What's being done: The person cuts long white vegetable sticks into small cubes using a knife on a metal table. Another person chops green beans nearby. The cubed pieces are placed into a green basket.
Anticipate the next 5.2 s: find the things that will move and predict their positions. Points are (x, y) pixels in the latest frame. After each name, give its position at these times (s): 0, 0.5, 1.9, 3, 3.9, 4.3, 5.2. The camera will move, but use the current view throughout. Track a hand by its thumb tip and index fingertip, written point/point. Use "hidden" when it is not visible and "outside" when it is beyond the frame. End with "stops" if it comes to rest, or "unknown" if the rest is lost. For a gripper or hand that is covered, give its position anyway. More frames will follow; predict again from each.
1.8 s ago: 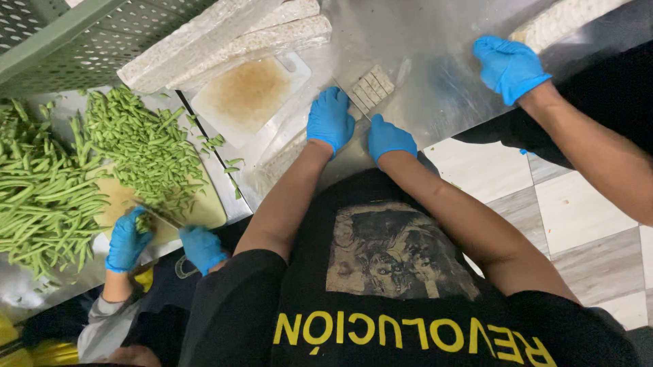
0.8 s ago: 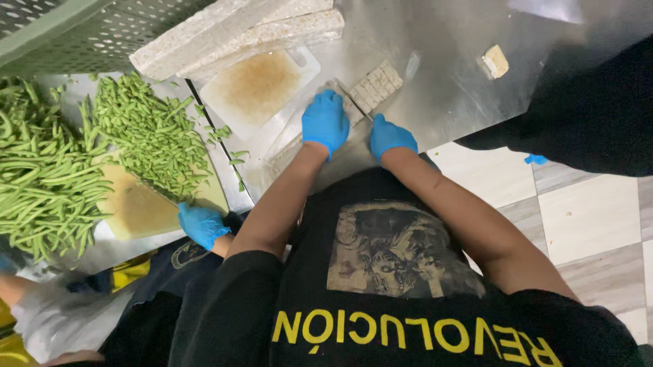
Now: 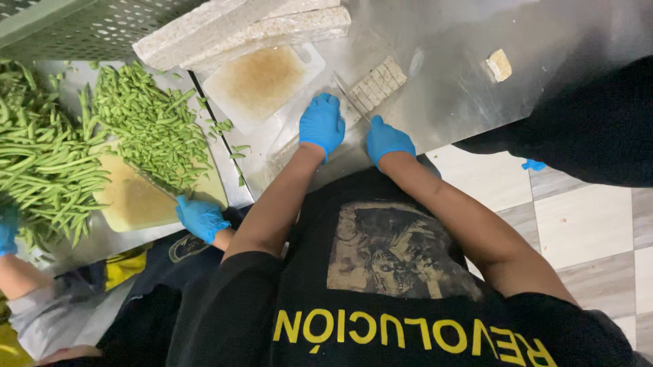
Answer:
steel kitchen knife: (356, 105) (351, 113) (346, 125) (342, 122) (345, 120) (347, 128) (336, 119)
long white tempeh stick: (342, 112) (342, 112) (341, 113) (347, 106) (354, 97) (359, 88) (346, 86)
left hand: (341, 119)/(336, 106) (339, 118)/(333, 104) (332, 127)/(326, 117) (329, 121)/(322, 111) (336, 125)/(327, 113) (331, 132)/(324, 122) (314, 131)/(315, 124)
right hand: (373, 136)/(377, 131) (369, 136)/(373, 132) (365, 147)/(368, 143) (366, 146)/(369, 141) (367, 142)/(369, 136) (362, 142)/(361, 134) (352, 134)/(352, 128)

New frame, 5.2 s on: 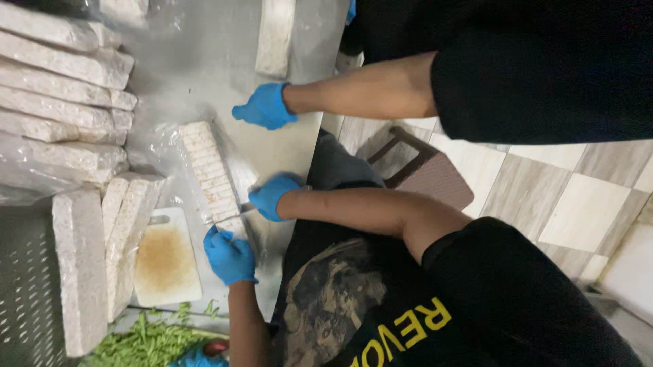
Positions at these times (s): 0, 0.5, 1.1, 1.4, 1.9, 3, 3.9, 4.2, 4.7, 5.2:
steel kitchen knife: (240, 211) (239, 213) (241, 208) (240, 207) (244, 203) (248, 202) (240, 187) (249, 186) (249, 181) (251, 187)
long white tempeh stick: (215, 190) (216, 188) (216, 188) (216, 185) (219, 183) (223, 181) (211, 166) (213, 164) stops
left hand: (234, 241)/(228, 237) (234, 240)/(229, 237) (235, 238)/(229, 235) (235, 236)/(229, 234) (237, 233)/(230, 231) (240, 231)/(231, 229) (248, 206)/(231, 212) (250, 205)/(230, 206) (246, 205)/(228, 206) (242, 210)/(232, 209)
right hand: (261, 206)/(259, 199) (261, 209)/(256, 196) (261, 207)/(257, 193) (261, 206)/(259, 196) (261, 205)/(262, 194) (263, 204)/(268, 191) (266, 185)/(267, 174) (264, 185)/(269, 173) (267, 176)/(271, 167) (270, 183)/(272, 175)

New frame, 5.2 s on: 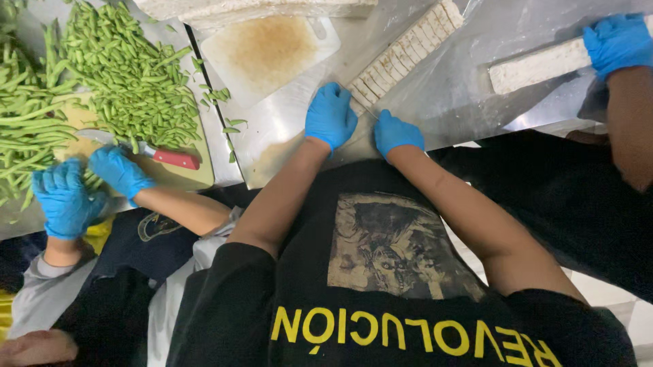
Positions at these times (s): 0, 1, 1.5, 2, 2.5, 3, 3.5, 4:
steel kitchen knife: (366, 108) (361, 109) (379, 119) (377, 123) (376, 128) (370, 131) (361, 136) (359, 125)
long white tempeh stick: (396, 61) (391, 65) (384, 69) (385, 66) (379, 61) (398, 58) (408, 54) (411, 58)
left hand: (349, 111)/(345, 100) (335, 122)/(329, 109) (332, 124)/(327, 112) (334, 129)/(323, 118) (343, 129)/(332, 95) (359, 123)/(345, 99) (363, 125)/(348, 96) (365, 126)/(346, 102)
right hand: (382, 125)/(387, 122) (369, 131)/(374, 128) (361, 132)/(361, 127) (361, 128)/(359, 122) (365, 128)/(363, 121) (384, 126)/(383, 121) (383, 127)/(396, 124) (382, 125)/(394, 123)

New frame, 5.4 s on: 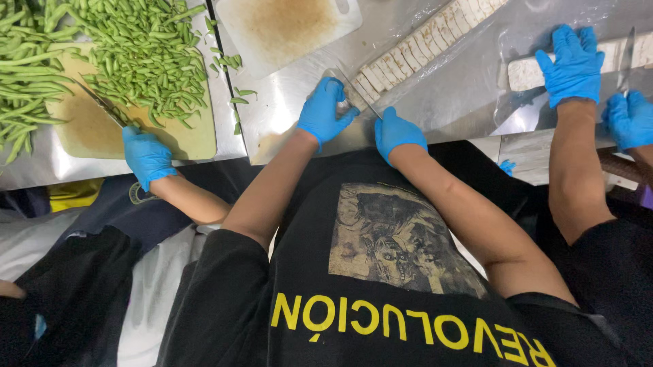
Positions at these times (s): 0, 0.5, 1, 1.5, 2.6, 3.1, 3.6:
steel kitchen knife: (365, 100) (364, 101) (332, 48) stops
long white tempeh stick: (420, 48) (424, 46) (413, 55) (402, 62) outside hidden hidden
clear plastic wrapper: (431, 63) (431, 63) (431, 57) (416, 75) outside outside outside
left hand: (359, 109)/(343, 89) (364, 122)/(346, 94) (358, 126)/(336, 117) (346, 109)/(320, 90) outside unknown
right hand: (378, 120)/(390, 120) (376, 119)/(385, 118) (379, 88)/(375, 77) outside outside (484, 7)/(468, 12) outside

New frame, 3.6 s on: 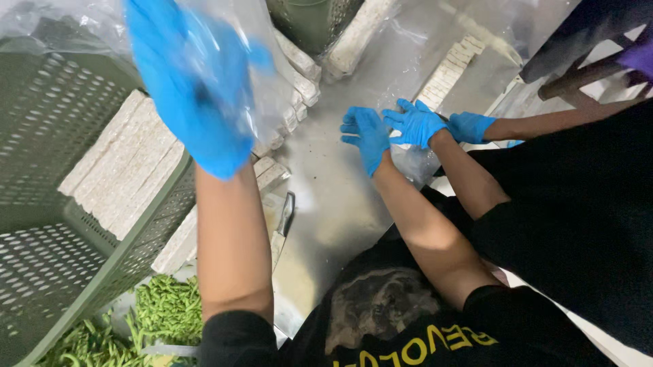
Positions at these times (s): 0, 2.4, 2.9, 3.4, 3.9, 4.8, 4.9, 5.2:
steel kitchen knife: (282, 228) (282, 228) (282, 228) (282, 228) (280, 234) (278, 244) (278, 240) (281, 239)
long white tempeh stick: (189, 234) (189, 234) (189, 234) (189, 219) (245, 234) (322, 247) (320, 250) (315, 250)
clear plastic wrapper: (230, 71) (331, 203) (338, 217) outside hidden hidden hidden hidden
clear plastic wrapper: hidden hidden (202, 213) (214, 205) (274, 228) (339, 234) (337, 235) (330, 235)
left hand: (153, 43)/outside (334, 233)/(327, 231) (278, 200)/(284, 197) (215, 233)/(183, 229) (274, 256)/(261, 244) (337, 264)/(316, 244) (337, 266)/(313, 245) (330, 264)/(312, 250)

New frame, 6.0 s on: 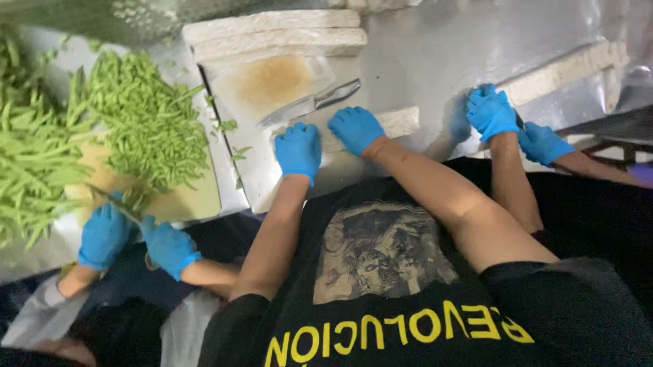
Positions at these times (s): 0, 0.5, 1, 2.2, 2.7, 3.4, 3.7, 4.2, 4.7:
steel kitchen knife: (311, 103) (311, 103) (311, 103) (311, 103) (311, 103) (311, 103) (311, 103) (310, 104) (403, 89)
long white tempeh stick: (345, 133) (346, 129) (351, 128) (363, 146) (366, 155) (370, 152) (366, 149) (359, 152) (352, 158)
clear plastic wrapper: (345, 133) (345, 125) (347, 123) (386, 146) (392, 151) (392, 155) (382, 156) (352, 141) (341, 141)
left hand: (317, 135)/(313, 135) (307, 134)/(300, 130) (268, 137)/(266, 135) (392, 110)/(406, 92) (410, 110)/(414, 106) (407, 109)/(407, 85) (367, 171)/(357, 139) (336, 187)/(316, 147) (318, 194)/(283, 151)
right hand: (334, 135)/(330, 126) (383, 104)/(383, 90) (403, 104)/(436, 93) (407, 125)/(417, 130) (405, 123)/(412, 128) (417, 134)/(436, 131) (428, 106)/(430, 110) (353, 102)/(341, 84) (405, 107)/(409, 96)

